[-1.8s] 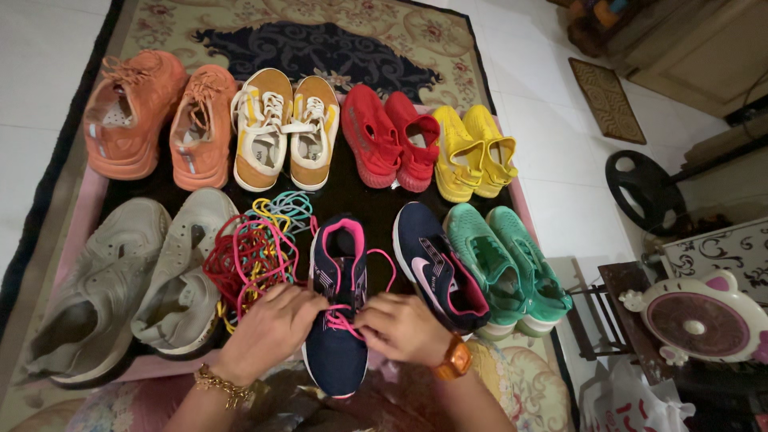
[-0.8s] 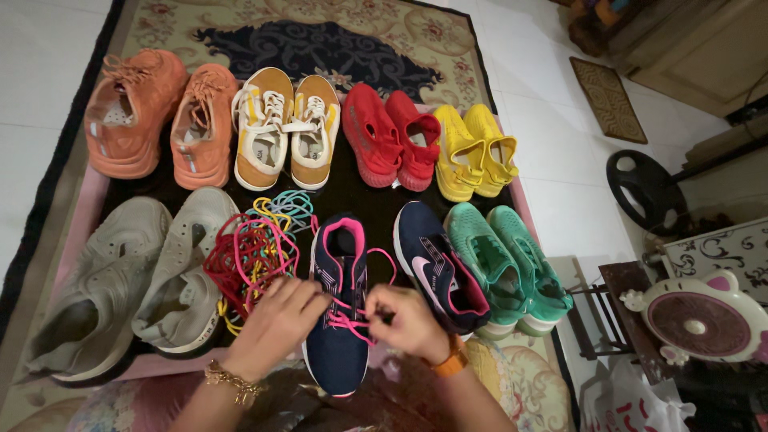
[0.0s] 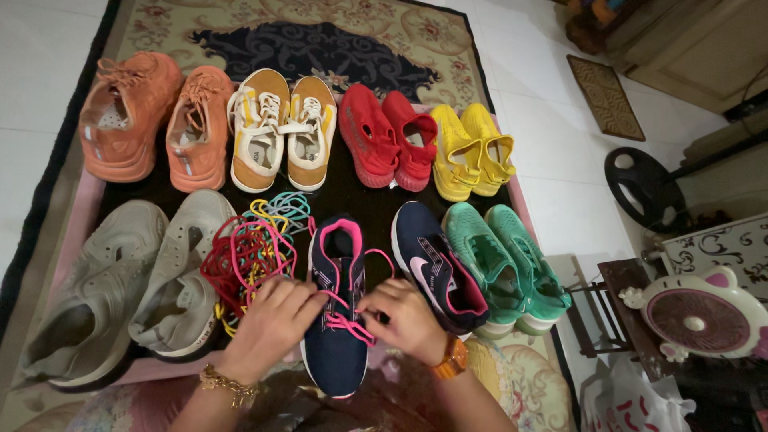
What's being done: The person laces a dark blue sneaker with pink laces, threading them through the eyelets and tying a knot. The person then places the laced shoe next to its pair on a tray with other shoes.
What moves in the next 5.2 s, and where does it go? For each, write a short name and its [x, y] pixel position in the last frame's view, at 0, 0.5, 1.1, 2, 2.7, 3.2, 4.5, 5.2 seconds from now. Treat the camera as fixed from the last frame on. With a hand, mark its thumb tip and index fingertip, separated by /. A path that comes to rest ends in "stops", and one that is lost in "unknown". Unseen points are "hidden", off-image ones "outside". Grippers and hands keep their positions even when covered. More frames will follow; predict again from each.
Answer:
left hand: [306, 317]/[322, 292] [273, 292]/[287, 267] [177, 254]/[189, 240] [194, 259]/[209, 247] [205, 263]/[219, 247] [213, 267]/[228, 261] [276, 299]/[286, 285] [280, 300]/[282, 291]
right hand: [365, 318]/[364, 309] [389, 313]/[385, 308] [390, 315]/[389, 313] [363, 318]/[362, 307] [381, 315]/[375, 302] [389, 316]/[381, 304] [394, 303]/[391, 294] [374, 317]/[368, 309]

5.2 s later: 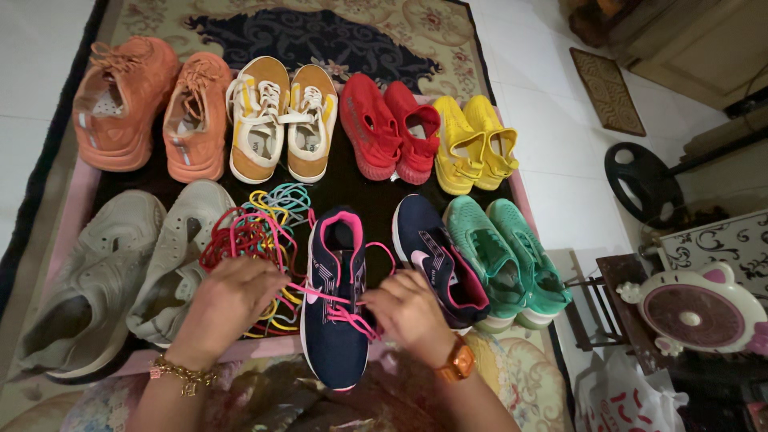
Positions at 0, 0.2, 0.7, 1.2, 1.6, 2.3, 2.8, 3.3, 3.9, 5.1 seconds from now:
left hand: [279, 290]/[281, 281] [290, 300]/[290, 291] [303, 305]/[307, 295] [314, 309]/[316, 298] [322, 315]/[320, 302] [326, 320]/[333, 300] [324, 322]/[331, 309] [326, 324]/[323, 311] [331, 328]/[328, 310] [312, 319]/[324, 303]
right hand: [373, 308]/[367, 300] [390, 302]/[384, 293] [366, 313]/[363, 301] [386, 312]/[370, 300] [380, 310]/[372, 292] [383, 310]/[369, 297] [400, 288]/[393, 269] [368, 316]/[377, 305] [379, 302]/[374, 299] [396, 269]/[394, 261]

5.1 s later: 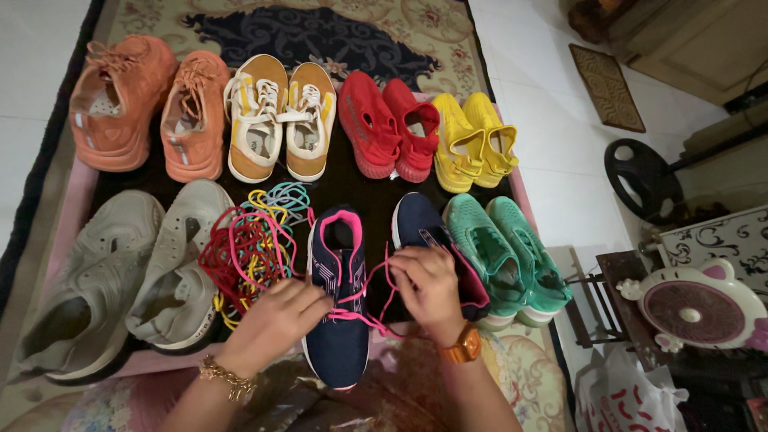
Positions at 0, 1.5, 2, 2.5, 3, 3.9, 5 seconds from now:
left hand: [313, 318]/[325, 303] [330, 313]/[316, 312] [310, 320]/[309, 314] [326, 313]/[318, 307] [290, 341]/[285, 328] [299, 307]/[293, 308] [291, 315]/[285, 307]
right hand: [396, 269]/[394, 260] [379, 296]/[377, 287] [371, 304]/[371, 289] [372, 300]/[370, 290] [419, 260]/[418, 250] [403, 266]/[403, 256] [390, 276]/[394, 268]

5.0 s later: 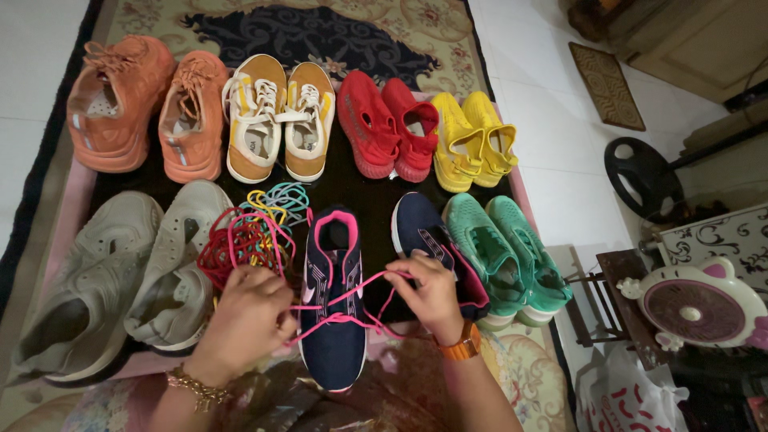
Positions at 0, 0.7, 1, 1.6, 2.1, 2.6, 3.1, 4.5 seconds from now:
pink shoelace: [344, 311] [345, 311] [344, 311] [340, 312] [340, 313] [338, 314] [334, 315] [325, 308]
left hand: [289, 315]/[282, 307] [314, 314]/[310, 301] [312, 309]/[302, 303] [290, 283]/[295, 290] [323, 314]/[316, 297] [306, 316]/[302, 301] [288, 300]/[280, 292] [305, 320]/[314, 303]
right hand: [388, 276]/[392, 267] [393, 281]/[395, 274] [393, 282]/[395, 277] [375, 291]/[374, 284] [370, 292]/[369, 277] [375, 288]/[367, 279] [371, 299]/[348, 287] [332, 319]/[335, 306]

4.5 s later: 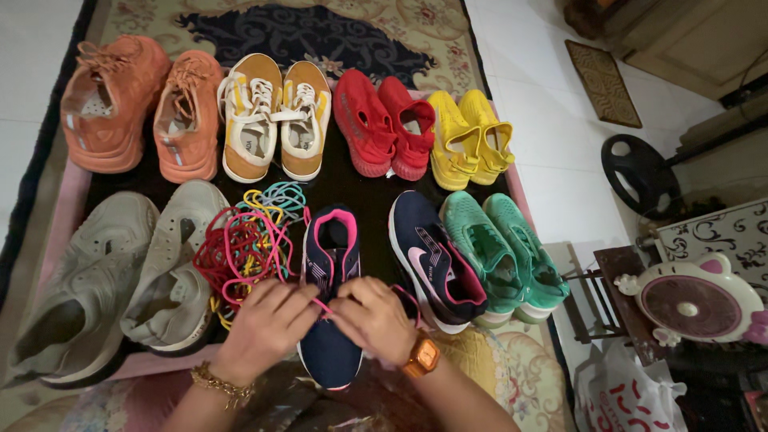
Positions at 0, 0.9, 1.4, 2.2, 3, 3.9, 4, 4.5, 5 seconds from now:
pink shoelace: [323, 307] [369, 303] [349, 304] [364, 287] [353, 290] [353, 279] [352, 282] [349, 306] [351, 291]
left hand: [303, 319]/[312, 302] [300, 310]/[307, 296] [319, 324]/[317, 317] [325, 328]/[321, 312] [318, 323]/[312, 315] [323, 331]/[318, 311] [323, 331]/[317, 314] [323, 326]/[319, 316] [322, 343]/[336, 328]
right hand: [330, 318]/[333, 305] [474, 244]/[477, 232] [369, 301]/[374, 290] [453, 256]/[477, 223] [392, 267]/[389, 257] [340, 332]/[343, 326] [344, 337]/[348, 332] [368, 295]/[366, 291] [338, 334]/[333, 318]

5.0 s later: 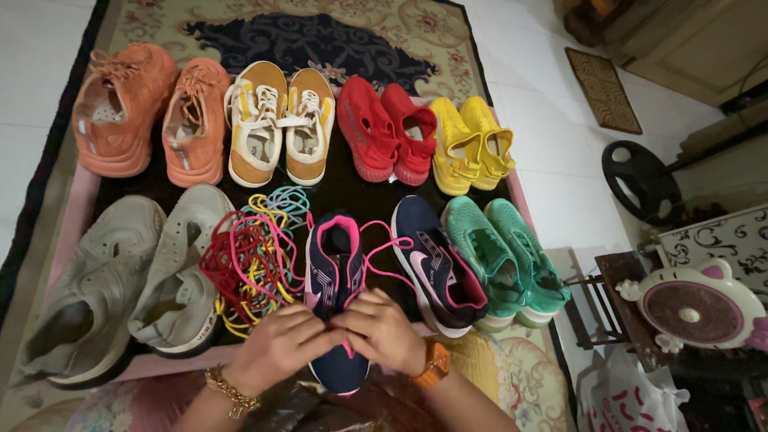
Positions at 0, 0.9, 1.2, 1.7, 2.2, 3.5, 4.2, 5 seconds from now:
pink shoelace: [355, 295] [355, 309] [349, 318] [355, 310] [361, 309] [357, 311] [362, 302] [359, 325]
left hand: [325, 347]/[340, 333] [326, 317]/[323, 308] [325, 337]/[325, 328] [336, 327]/[333, 306] [337, 325]/[330, 315] [331, 316]/[330, 306] [328, 310]/[326, 301] [335, 322]/[337, 314]
right hand: [342, 339]/[336, 322] [375, 353]/[367, 358] [369, 326]/[360, 312] [366, 313]/[361, 306] [393, 301]/[388, 294] [376, 313]/[367, 304] [419, 293]/[404, 287] [377, 326]/[380, 317]

